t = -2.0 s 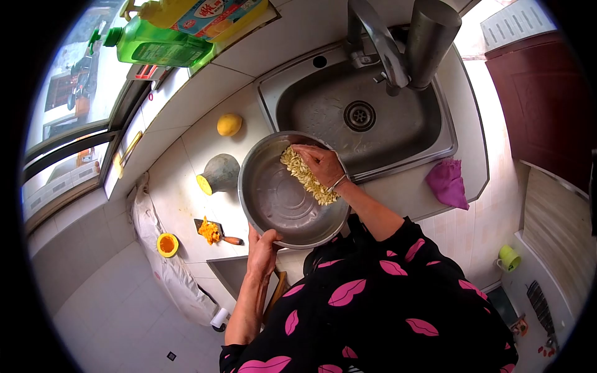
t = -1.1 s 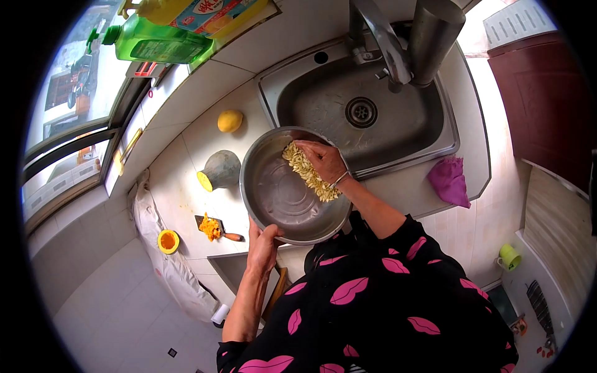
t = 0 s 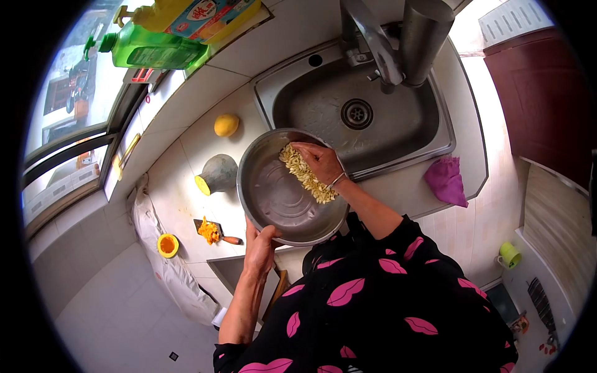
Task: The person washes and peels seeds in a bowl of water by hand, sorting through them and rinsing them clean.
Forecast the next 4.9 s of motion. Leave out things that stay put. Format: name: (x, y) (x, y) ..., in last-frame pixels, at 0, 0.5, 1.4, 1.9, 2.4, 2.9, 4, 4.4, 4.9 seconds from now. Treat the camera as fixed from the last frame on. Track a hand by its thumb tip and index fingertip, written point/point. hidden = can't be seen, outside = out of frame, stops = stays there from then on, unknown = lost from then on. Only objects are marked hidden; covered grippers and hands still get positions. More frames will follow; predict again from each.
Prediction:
stainless steel bowl: (293, 186) (293, 186) (296, 184) (299, 184) (300, 183) (302, 183) stops
left hand: (275, 230)/(263, 204) (276, 229)/(263, 202) (277, 227)/(265, 198) (279, 226)/(267, 197) (281, 225)/(268, 196) (282, 225)/(269, 196) (283, 222)/(271, 194) stops
right hand: (301, 150)/(295, 145) (302, 149)/(296, 144) (304, 149)/(299, 143) (306, 149)/(301, 142) (309, 148)/(302, 142) stops

